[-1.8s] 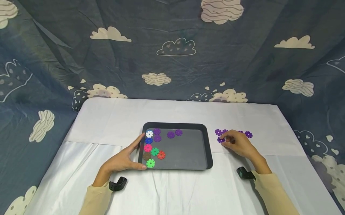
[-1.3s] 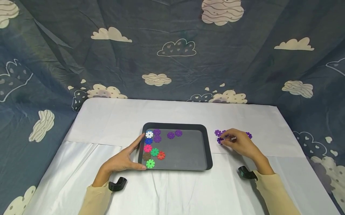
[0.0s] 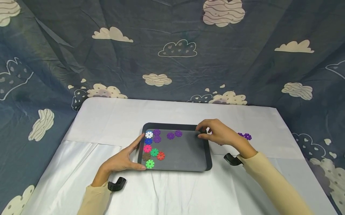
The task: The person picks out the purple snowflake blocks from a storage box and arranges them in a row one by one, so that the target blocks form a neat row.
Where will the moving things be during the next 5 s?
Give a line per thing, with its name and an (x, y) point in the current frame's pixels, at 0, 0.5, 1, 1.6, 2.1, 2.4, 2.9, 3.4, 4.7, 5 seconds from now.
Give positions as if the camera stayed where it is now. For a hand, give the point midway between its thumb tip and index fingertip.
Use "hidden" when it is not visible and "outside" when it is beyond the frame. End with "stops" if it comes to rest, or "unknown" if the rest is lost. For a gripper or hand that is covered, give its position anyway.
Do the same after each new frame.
purple snowflake block: (170, 136) (170, 136) (171, 136) (172, 136) (172, 138) (172, 139) (173, 139) (178, 134) (209, 133) (215, 134)
right hand: (202, 133) (186, 132) (175, 135) (175, 138) (175, 140) (176, 141) (176, 142) (181, 137) (213, 132) (218, 133)

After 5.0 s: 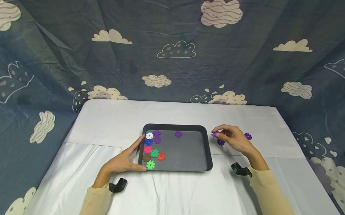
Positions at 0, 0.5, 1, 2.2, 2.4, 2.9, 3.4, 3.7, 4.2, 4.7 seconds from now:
purple snowflake block: (215, 134) (227, 138) (228, 141) stops
right hand: (218, 133) (230, 137) (233, 140) (234, 141) (234, 141) (234, 140) (226, 136) (215, 132) (193, 131) (185, 134)

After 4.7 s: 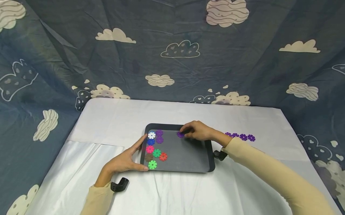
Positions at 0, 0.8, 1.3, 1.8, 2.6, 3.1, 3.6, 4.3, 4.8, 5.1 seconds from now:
purple snowflake block: (181, 134) (182, 138) (184, 140) (188, 140) (196, 135) (213, 136) (223, 135) (239, 139) (240, 144) (239, 144)
right hand: (187, 135) (187, 139) (188, 141) (191, 141) (200, 135) (217, 134) (229, 133) (243, 138) (244, 143) (245, 144)

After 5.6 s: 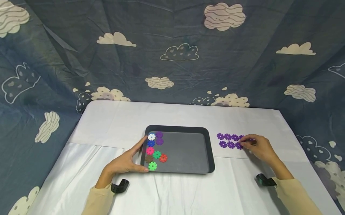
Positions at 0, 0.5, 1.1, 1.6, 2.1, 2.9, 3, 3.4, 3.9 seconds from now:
right hand: (245, 142) (232, 131) (200, 131) (177, 138) (167, 142) (165, 143) (165, 143) (166, 144) (168, 144)

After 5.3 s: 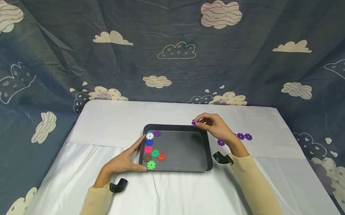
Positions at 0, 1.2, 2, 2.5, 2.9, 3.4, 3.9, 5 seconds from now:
purple snowflake block: (196, 123) (241, 136) (247, 144) stops
right hand: (199, 124) (243, 136) (250, 141) (250, 142) (249, 143) (250, 142) (243, 135) (205, 126)

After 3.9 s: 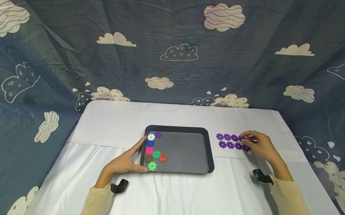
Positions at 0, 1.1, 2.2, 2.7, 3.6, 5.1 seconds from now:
purple snowflake block: (158, 134) (158, 134) (159, 135) (161, 137) (165, 142) (187, 135)
right hand: (245, 138) (207, 127) (167, 137) (167, 138) (169, 144) (189, 137)

